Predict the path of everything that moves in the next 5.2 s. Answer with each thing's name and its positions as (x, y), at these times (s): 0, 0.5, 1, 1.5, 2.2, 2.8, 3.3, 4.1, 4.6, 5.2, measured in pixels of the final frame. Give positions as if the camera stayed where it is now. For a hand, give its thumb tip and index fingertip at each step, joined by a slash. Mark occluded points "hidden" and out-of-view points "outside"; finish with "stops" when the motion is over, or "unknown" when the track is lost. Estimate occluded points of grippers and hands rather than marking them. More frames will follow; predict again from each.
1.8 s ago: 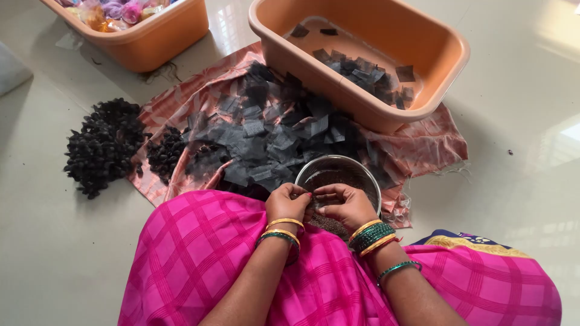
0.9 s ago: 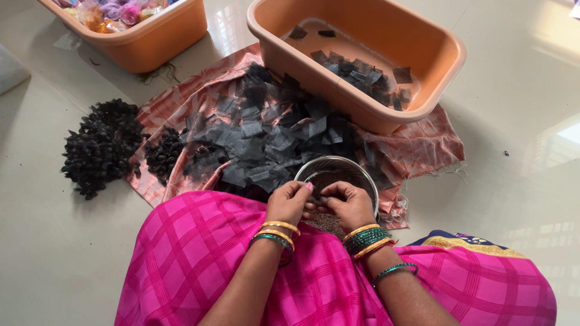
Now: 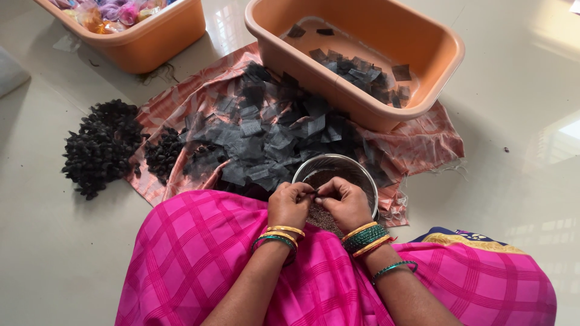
left hand: (311, 196)/(310, 189) (317, 203)/(317, 195) (311, 202)/(301, 182) (322, 200)/(323, 191) (322, 194)/(327, 182) (315, 190)/(320, 187) (317, 199)/(318, 202) (321, 203)/(326, 189) (321, 202)/(317, 201) (313, 201)/(316, 207)
right hand: (320, 200)/(321, 195) (327, 199)/(321, 193) (326, 199)/(325, 194) (330, 194)/(327, 191) (334, 188)/(336, 184) (329, 197)/(326, 191) (323, 205)/(318, 194) (331, 197)/(331, 191) (337, 187)/(329, 192) (322, 204)/(321, 198)

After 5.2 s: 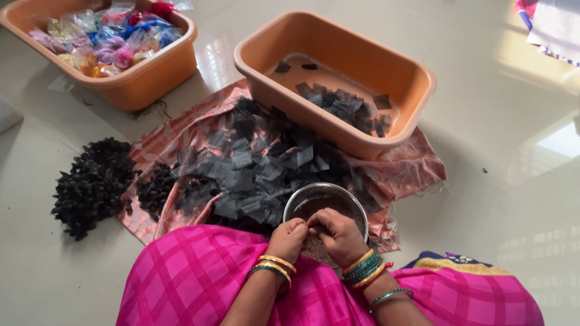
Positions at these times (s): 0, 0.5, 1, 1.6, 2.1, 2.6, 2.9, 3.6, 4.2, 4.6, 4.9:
small black fabric square: (308, 226) (309, 218) (322, 221) (320, 231) (307, 218) (309, 214) (309, 215) hidden hidden hidden hidden
small black fabric square: hidden hidden hidden hidden hidden hidden hidden hidden hidden (296, 156) (300, 205)
left hand: (306, 227)/(309, 233) (307, 220)/(312, 226) (319, 227)/(321, 224) (321, 233)/(319, 227) (304, 216)/(306, 227) (306, 213)/(306, 224) (309, 217)/(307, 224) (143, 169)/(138, 175) (270, 147)/(259, 147) (294, 152)/(289, 153) (297, 191)/(294, 190)
right hand: (314, 231)/(312, 225) (313, 211)/(314, 221) (324, 214)/(331, 227) (324, 215)/(322, 231) (309, 224)/(308, 214) (315, 211)/(315, 218) (315, 208)/(307, 223) (310, 211)/(310, 230) (287, 229)/(295, 237) (291, 222)/(297, 231) (344, 188)/(316, 199)

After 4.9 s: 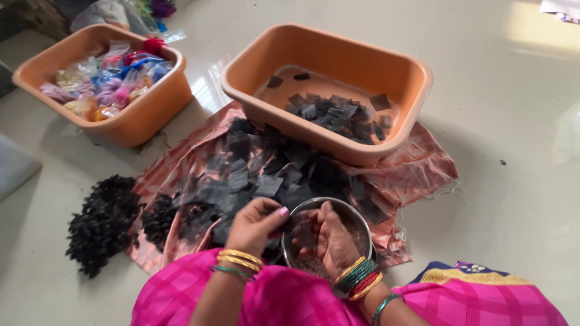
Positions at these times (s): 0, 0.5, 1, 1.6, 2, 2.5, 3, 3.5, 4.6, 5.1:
small black fabric square: hidden hidden (269, 232) (310, 235) (304, 239) (305, 241) (314, 236) (312, 237) (302, 242) (311, 242)
small black fabric square: (292, 222) (290, 242) (288, 262) hidden hidden hidden hidden hidden hidden hidden
left hand: (283, 211)/(281, 209) (259, 219)/(234, 196) (270, 223)/(271, 222) (299, 233)/(300, 230) (305, 239)/(307, 233) (305, 238)/(308, 232) (301, 237)/(304, 231) (300, 238)/(303, 233) (297, 240)/(298, 238) (308, 252)/(291, 230)
right hand: (329, 203)/(302, 217) (314, 226)/(313, 224) (319, 240)/(318, 235) (332, 240)/(327, 239) (310, 242)/(304, 236) (309, 245)/(302, 237) (332, 234)/(326, 229) (326, 244)/(313, 229) (312, 246)/(308, 240) (319, 242)/(308, 236)

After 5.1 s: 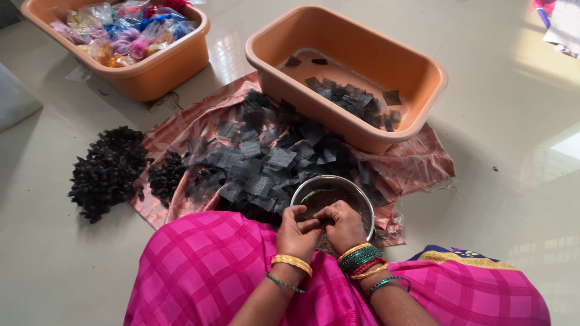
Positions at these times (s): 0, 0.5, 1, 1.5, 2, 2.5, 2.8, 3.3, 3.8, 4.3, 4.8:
left hand: (318, 230)/(304, 208) (315, 218)/(297, 208) (309, 219)/(311, 216) (307, 221)/(308, 218) (314, 222)/(316, 218) (313, 224)/(310, 220) (303, 214)/(303, 213) (287, 200)/(325, 206) (269, 203)/(320, 202) (319, 226)/(324, 209) (317, 223)/(322, 211)
right hand: (328, 223)/(318, 216) (319, 222)/(319, 216) (320, 228)/(316, 221) (312, 233)/(314, 224) (324, 228)/(321, 224) (321, 230)/(318, 222) (324, 227)/(319, 224) (309, 245)/(306, 239) (308, 248)/(303, 242) (328, 220)/(333, 212) (327, 220)/(336, 213)

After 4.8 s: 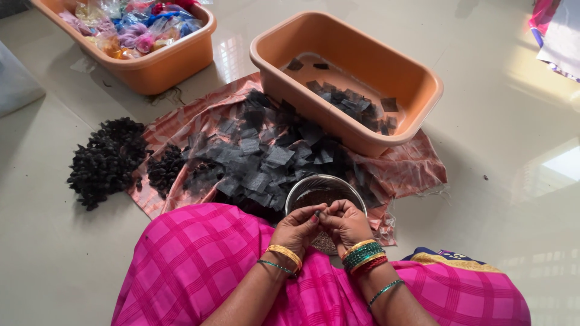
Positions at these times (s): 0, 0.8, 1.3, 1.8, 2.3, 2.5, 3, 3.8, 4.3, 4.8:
left hand: (315, 216)/(320, 205) (312, 219)/(302, 204) (311, 213)/(302, 204) (321, 219)/(325, 212) (322, 224)/(320, 214) (320, 223)/(320, 221) (309, 210)/(311, 219) (316, 208)/(314, 216) (308, 206)/(308, 217) (309, 208)/(310, 218)
right hand: (324, 214)/(334, 207) (316, 224)/(312, 217) (316, 209)/(322, 212) (325, 208)/(333, 225) (326, 207)/(324, 224) (323, 210)/(316, 222) (315, 219)/(312, 205) (324, 202)/(318, 217) (341, 195)/(325, 211) (318, 217)/(315, 209)

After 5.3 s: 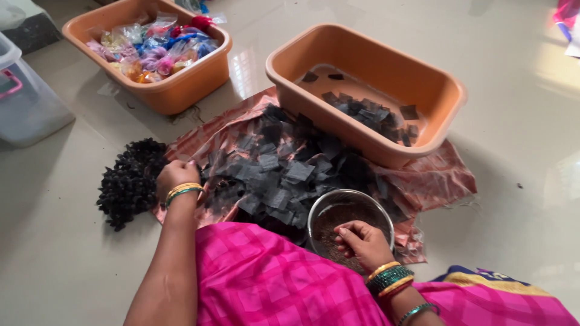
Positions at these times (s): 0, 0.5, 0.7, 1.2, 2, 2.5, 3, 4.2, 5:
small black fabric square: hidden hidden hidden hidden (298, 174) (281, 170) (333, 220) (316, 230) (312, 229)
left hand: (193, 164)/(190, 166) (210, 163)/(201, 155) (287, 173)/(288, 155) (296, 178)/(297, 166) (288, 174)/(287, 168) (278, 168)/(275, 167) (317, 222)/(318, 218) (311, 223)/(309, 219) (306, 225)/(307, 222)
right hand: (343, 229)/(338, 231) (336, 226)/(331, 227) (335, 224)/(330, 225) (335, 226)/(332, 227) (335, 228)/(334, 227) (337, 229)/(337, 228) (340, 223)/(334, 212) (391, 189)/(384, 190) (341, 250)/(343, 243)

